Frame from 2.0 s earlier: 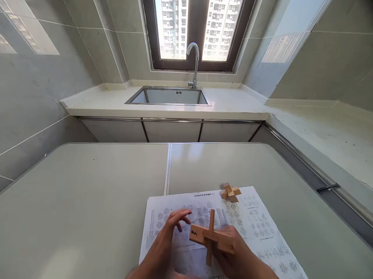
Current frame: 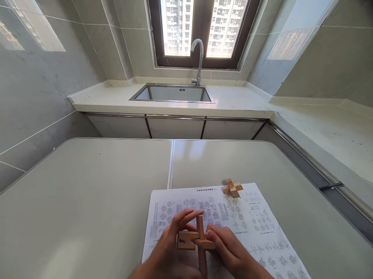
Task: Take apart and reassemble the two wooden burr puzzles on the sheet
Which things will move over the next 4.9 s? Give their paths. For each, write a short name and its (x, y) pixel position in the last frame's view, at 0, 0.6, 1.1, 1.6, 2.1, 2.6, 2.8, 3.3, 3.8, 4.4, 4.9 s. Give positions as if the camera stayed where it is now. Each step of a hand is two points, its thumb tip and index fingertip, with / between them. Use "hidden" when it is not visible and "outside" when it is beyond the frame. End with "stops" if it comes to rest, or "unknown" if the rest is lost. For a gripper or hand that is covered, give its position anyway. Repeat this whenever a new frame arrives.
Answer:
flat wooden piece with narrow notch: (205, 244) (204, 225) (198, 239) (192, 236) (172, 201) (166, 199) (165, 199) (163, 200) stops
flat wooden piece with wide notch: (194, 241) (194, 226) (196, 219) (200, 211) (202, 217) (199, 224) (199, 224) (197, 230) (196, 233) stops
flat wooden piece with closed slot: (202, 246) (199, 235) (203, 220) (205, 216) (207, 224) (203, 230) (203, 230) (203, 235) (204, 240) (210, 241) (215, 237)
left hand: outside/(194, 213) (203, 269)/(193, 216) (196, 249)/(188, 241) (192, 239)/(182, 236) (173, 203)/(170, 203) (166, 198)/(164, 198) (165, 197)/(163, 198) (171, 205)/(172, 202) (193, 241)/(192, 229) (197, 248)/(191, 233) (197, 245)/(192, 234)
right hand: (208, 231)/(216, 251) (208, 232)/(212, 251) (209, 228)/(207, 244) (211, 220)/(215, 238) (213, 222)/(205, 232) (213, 224)/(214, 240) (213, 225)/(214, 240) (213, 229)/(215, 242) (218, 234)/(203, 213) (212, 233)/(204, 223) (215, 226)/(209, 220)

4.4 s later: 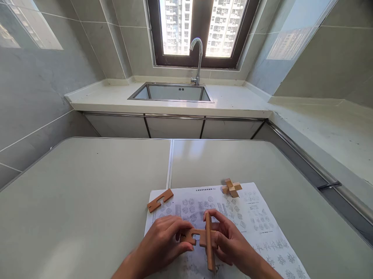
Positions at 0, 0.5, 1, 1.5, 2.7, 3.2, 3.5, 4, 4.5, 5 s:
flat wooden piece with wide notch: (196, 236) (197, 235) (196, 233) (192, 222) (186, 219) (176, 200) (174, 198) (166, 205) stops
flat wooden piece with closed slot: (209, 241) (214, 237) (214, 235) (217, 227) (199, 228) (184, 211) (181, 205) (176, 209) stops
left hand: (196, 249)/(190, 233) (196, 246)/(190, 234) (195, 241)/(189, 233) (191, 232)/(184, 224) (185, 222)/(177, 230) (180, 219)/(185, 219) (176, 214)/(183, 214) (188, 234)/(195, 241) (189, 236)/(196, 241) (189, 235)/(193, 243)
right hand: (211, 233)/(203, 223) (214, 227)/(208, 220) (213, 229)/(205, 217) (215, 217)/(211, 209) (205, 225)/(202, 217) (204, 241)/(193, 230) (203, 237)/(195, 232) (204, 233)/(198, 234) (205, 225)/(201, 227) (211, 219)/(213, 230)

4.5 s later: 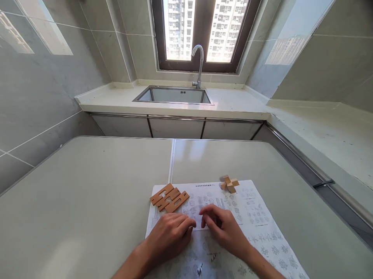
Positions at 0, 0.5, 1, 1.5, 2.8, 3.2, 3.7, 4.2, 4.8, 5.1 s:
wooden block with wide notch: (230, 184) (230, 184) (230, 184) (230, 184) (223, 184) (203, 221) (197, 231) stops
notched wooden block: (230, 184) (230, 184) (230, 184) (230, 184) (224, 184) (207, 220) (200, 229) (195, 224) stops
notched wooden block with marked end: (230, 183) (230, 183) (230, 183) (230, 183) (223, 183) (204, 215) (195, 223) (193, 218) stops
left hand: (188, 225)/(195, 229) (188, 223)/(192, 231) (189, 222)/(193, 228) (188, 220)/(194, 227) (189, 221)/(193, 228) (191, 230)/(197, 203) (198, 252)/(203, 220) (205, 250)/(195, 215) (205, 246)/(195, 215) (205, 244)/(195, 214)
right hand: (204, 216)/(199, 217) (209, 209)/(210, 220) (210, 209)/(211, 222) (213, 203)/(213, 212) (222, 189)/(220, 202) (211, 235)/(215, 264) (202, 239)/(200, 257) (198, 228)/(198, 239) (196, 242)/(188, 227) (199, 225)/(193, 230)

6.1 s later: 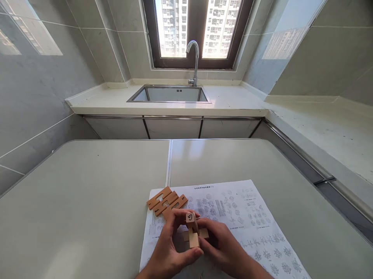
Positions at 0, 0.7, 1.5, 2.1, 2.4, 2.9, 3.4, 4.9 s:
wooden block with wide notch: (194, 236) (191, 237) (185, 222) (191, 223) (190, 224) (188, 223) hidden (169, 227)
notched wooden block: (198, 234) (204, 248) (208, 224) (200, 225) (200, 222) (196, 218) (189, 220) (180, 221)
notched wooden block with marked end: (192, 222) (198, 224) (207, 205) (196, 213) (204, 204) (205, 214) (197, 219) (188, 220)
left hand: (201, 252)/(193, 221) (193, 255)/(195, 222) (195, 239)/(183, 213) (194, 232)/(189, 211) (194, 232)/(189, 212) (194, 236)/(205, 230) (190, 231)/(203, 219) (198, 259)/(203, 271)
right hand: (195, 239)/(190, 234) (206, 233)/(203, 244) (212, 215)/(208, 224) (203, 220)/(198, 218) (209, 210)/(208, 212) (208, 220)/(216, 227) (202, 232)/(203, 230) (203, 224)/(199, 228)

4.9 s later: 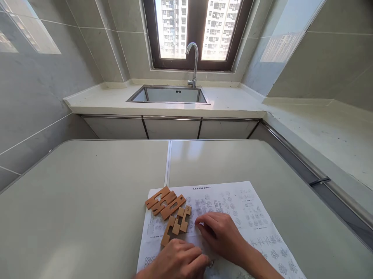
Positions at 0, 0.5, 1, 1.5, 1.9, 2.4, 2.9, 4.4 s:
flat wooden piece with narrow notch: (157, 198) (157, 198) (157, 198) (157, 198) (159, 197) (161, 196) (163, 194) (204, 194)
flat wooden piece with wide notch: (164, 203) (164, 203) (164, 203) (164, 203) (164, 203) (165, 202) (167, 200) (209, 204)
flat wooden piece with closed slot: (173, 207) (173, 207) (173, 207) (173, 207) (173, 207) (173, 207) (172, 195) (214, 206)
left hand: (197, 259)/(201, 270) (192, 253)/(194, 266) (184, 244)/(192, 250) (147, 189)/(147, 191) (151, 190)/(150, 192) (156, 193)/(156, 193) (169, 203)/(160, 205) (211, 216)/(199, 209)
right hand: (201, 224)/(198, 228) (201, 225)/(198, 228) (200, 225)/(197, 228) (200, 223)/(196, 226) (201, 223)/(196, 226) (201, 223)/(197, 227) (201, 222)/(197, 227) (224, 221)/(200, 208)

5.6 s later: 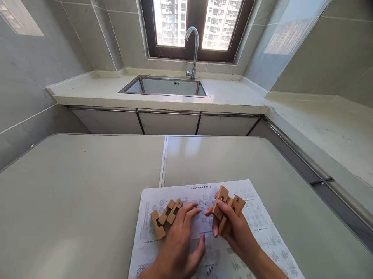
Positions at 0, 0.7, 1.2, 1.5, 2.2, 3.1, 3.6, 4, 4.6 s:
flat wooden piece with narrow notch: (220, 197) (200, 210) (192, 209) (193, 206) (195, 209) (191, 207) (192, 208) (191, 207) (186, 205)
flat wooden piece with wide notch: (224, 215) (208, 232) (210, 223) (211, 222) (211, 222) (209, 219) (208, 220) (207, 219) (200, 217)
flat wooden piece with closed slot: (234, 212) (223, 222) (230, 213) (231, 213) (230, 210) (221, 208) (219, 208) (216, 207) (211, 204)
left hand: (200, 236)/(204, 212) (203, 220)/(206, 222) (192, 215)/(198, 220) (193, 220)/(203, 224) (199, 225)/(198, 240) (199, 223)/(195, 238) (201, 226)/(198, 241) (200, 224)/(198, 238) (195, 219)/(193, 235)
right hand: (218, 199)/(211, 206) (208, 214)/(201, 208) (218, 202)/(210, 213) (221, 200)/(214, 204) (233, 191)/(217, 194) (227, 200)/(211, 190) (224, 207)/(212, 191) unknown

